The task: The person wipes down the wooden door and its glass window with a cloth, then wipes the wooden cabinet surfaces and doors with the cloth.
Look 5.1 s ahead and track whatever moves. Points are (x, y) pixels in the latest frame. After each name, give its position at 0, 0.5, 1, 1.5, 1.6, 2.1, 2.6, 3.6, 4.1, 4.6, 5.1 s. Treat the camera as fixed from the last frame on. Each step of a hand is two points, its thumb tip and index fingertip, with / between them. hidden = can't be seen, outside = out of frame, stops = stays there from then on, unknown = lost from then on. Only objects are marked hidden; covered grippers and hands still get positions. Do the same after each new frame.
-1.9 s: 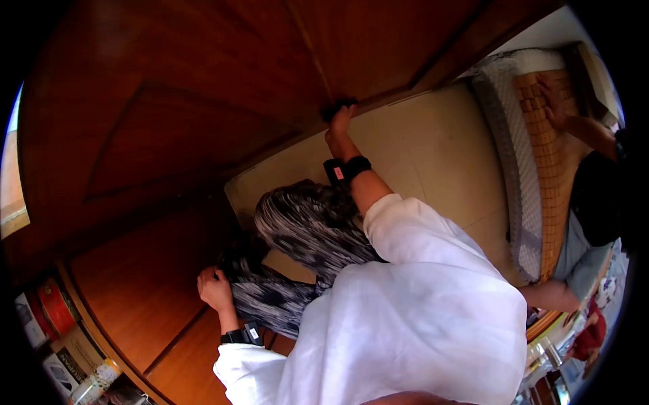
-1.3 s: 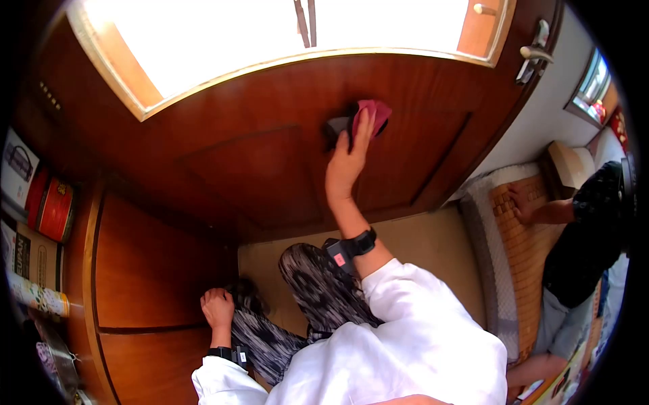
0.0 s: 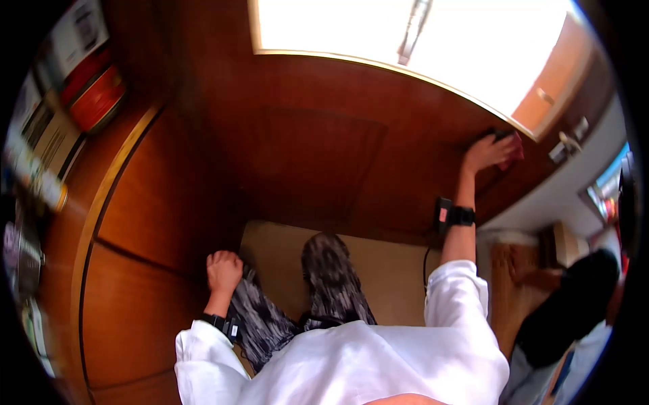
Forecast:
pink and dark gray cleaning cloth: (504, 148) (301, 83) outside (208, 72) (217, 102) (215, 48) (234, 122) (242, 98) (260, 93) (457, 115) (323, 69)
left hand: (236, 259)/(234, 260) (236, 266)/(235, 269) (233, 268)/(232, 269) (231, 270)/(230, 272) (231, 270)/(230, 272) (232, 273)/(231, 274) (232, 271)/(232, 272) (230, 274)/(228, 275) (230, 270)/(229, 273) stops
right hand: (487, 128)/(508, 129) (296, 109)/(281, 88) outside (215, 101)/(194, 86) (227, 125)/(208, 111) (227, 72)/(207, 63) (246, 144)/(226, 136) (258, 122)/(236, 117) (280, 116)/(262, 112) (434, 125)/(442, 105) (313, 98)/(299, 73)

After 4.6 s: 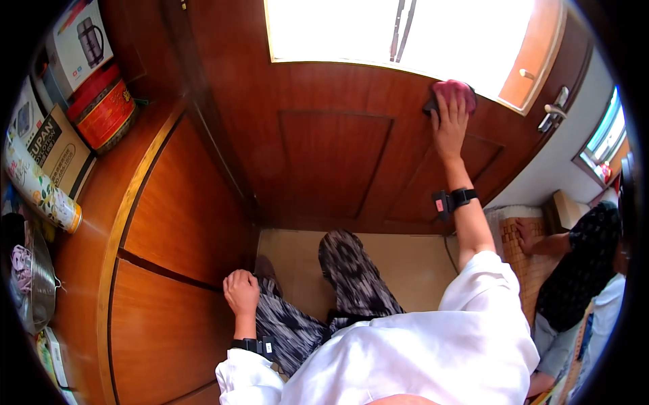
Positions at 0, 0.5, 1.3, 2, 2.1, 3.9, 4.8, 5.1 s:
pink and dark gray cleaning cloth: (451, 98) (329, 64) (493, 106) (417, 71) (367, 61) hidden hidden (467, 16)
left hand: (249, 274)/(248, 276) (252, 271)/(251, 274) (251, 271)/(249, 273) (252, 272)/(251, 273) (252, 272)/(250, 274) (255, 268)/(253, 270) (265, 262)/(261, 264) (263, 248)/(261, 248)
right hand: (432, 110)/(437, 90) (321, 92)/(308, 69) (479, 111)/(482, 95) (404, 71)/(403, 67) (353, 66)/(351, 58) outside unknown

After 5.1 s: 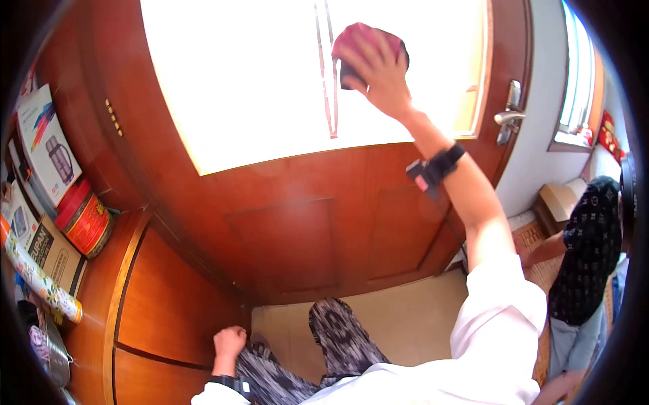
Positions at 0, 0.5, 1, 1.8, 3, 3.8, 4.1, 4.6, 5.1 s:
pink and dark gray cleaning cloth: (368, 55) (407, 1) (428, 85) (468, 49) (453, 108) (213, 139) (262, 145) (440, 138) (454, 186)
left hand: (243, 331)/(242, 330) (295, 309)/(307, 295) outside (355, 380)/(354, 378) (242, 347)/(239, 346) stops
right hand: (347, 78)/(340, 49) outside (402, 89)/(418, 65) (448, 43)/(470, 29) (433, 99)/(457, 87) (214, 158)/(199, 156) (255, 165)/(242, 161) (440, 133)/(437, 123) (467, 173)/(467, 171)

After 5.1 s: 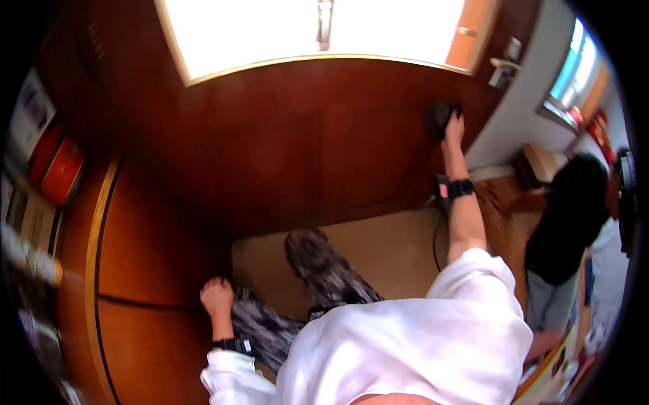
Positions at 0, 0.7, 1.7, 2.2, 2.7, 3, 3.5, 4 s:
pink and dark gray cleaning cloth: (442, 119) hidden (140, 30) (173, 131) (167, 117) (163, 109) (314, 72) (346, 71)
right hand: (456, 109)/(456, 108) (125, 38)/(111, 29) (115, 29)/(107, 12) (184, 135)/(162, 135) (127, 16)/(119, 8) (167, 129)/(147, 125) (312, 88)/(296, 72) (345, 83)/(348, 63)

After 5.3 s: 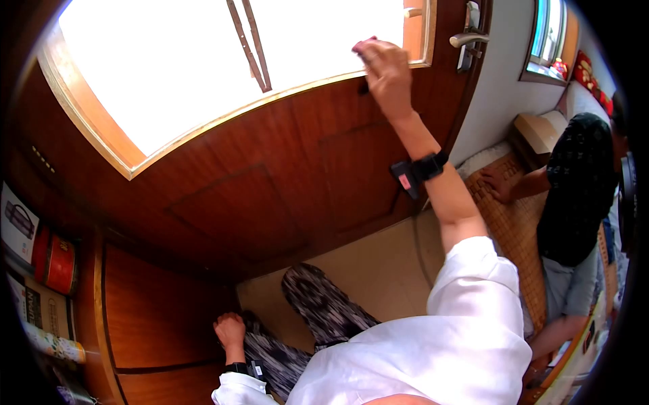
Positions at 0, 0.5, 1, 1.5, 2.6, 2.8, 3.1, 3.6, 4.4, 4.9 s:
pink and dark gray cleaning cloth: (371, 57) (372, 60) (430, 87) (437, 90) (430, 77) (353, 91) (282, 144) (394, 87) (155, 203) (169, 174)
left hand: (236, 315)/(234, 319) (234, 318)/(233, 321) (235, 317)/(233, 319) (233, 318)/(231, 322) (230, 322)/(228, 325) (229, 322)/(228, 325) (230, 322)/(229, 325) (229, 324)/(228, 327) (225, 326)/(226, 331) (224, 328)/(226, 332)
right hand: (370, 57)/(367, 45) (373, 60)/(371, 50) (417, 86)/(428, 75) (431, 90)/(441, 81) (417, 78)/(433, 71) (331, 103)/(344, 83) (289, 155)/(275, 147) (379, 88)/(391, 75) (174, 211)/(157, 214) (177, 188)/(159, 188)

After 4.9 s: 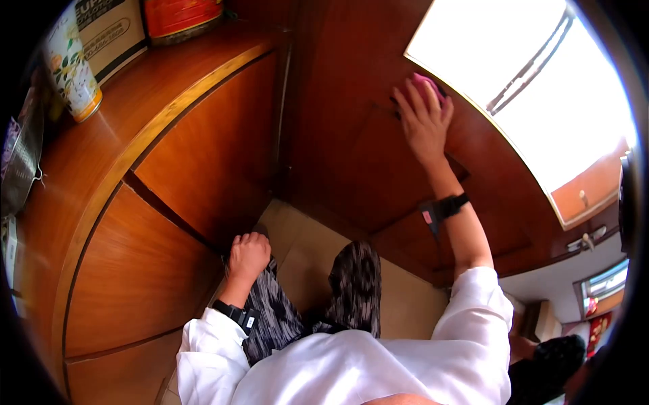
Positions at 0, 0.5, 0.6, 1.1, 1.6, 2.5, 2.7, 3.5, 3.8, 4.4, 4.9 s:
pink and dark gray cleaning cloth: (423, 95) outside (339, 43) (310, 146) (352, 71) (322, 154) (313, 175) (315, 163) (338, 132) (308, 197) (389, 116)
left hand: (265, 241)/(261, 245) (261, 243)/(258, 247) (262, 243)/(259, 247) (261, 238)/(258, 243) (265, 239)/(262, 242) (271, 232)/(270, 230) (270, 234)/(271, 231) (277, 233)/(276, 232) (275, 233)/(275, 231) (273, 234)/(273, 230) (282, 229)/(280, 231)
right hand: (408, 108)/(401, 89) (341, 10)/outside (329, 50)/(321, 31) (320, 158)/(303, 148) (340, 76)/(332, 56) (323, 172)/(312, 160) (317, 191)/(308, 181) (325, 177)/(314, 167) (340, 148)/(329, 134) (315, 209)/(308, 204) (390, 139)/(378, 122)

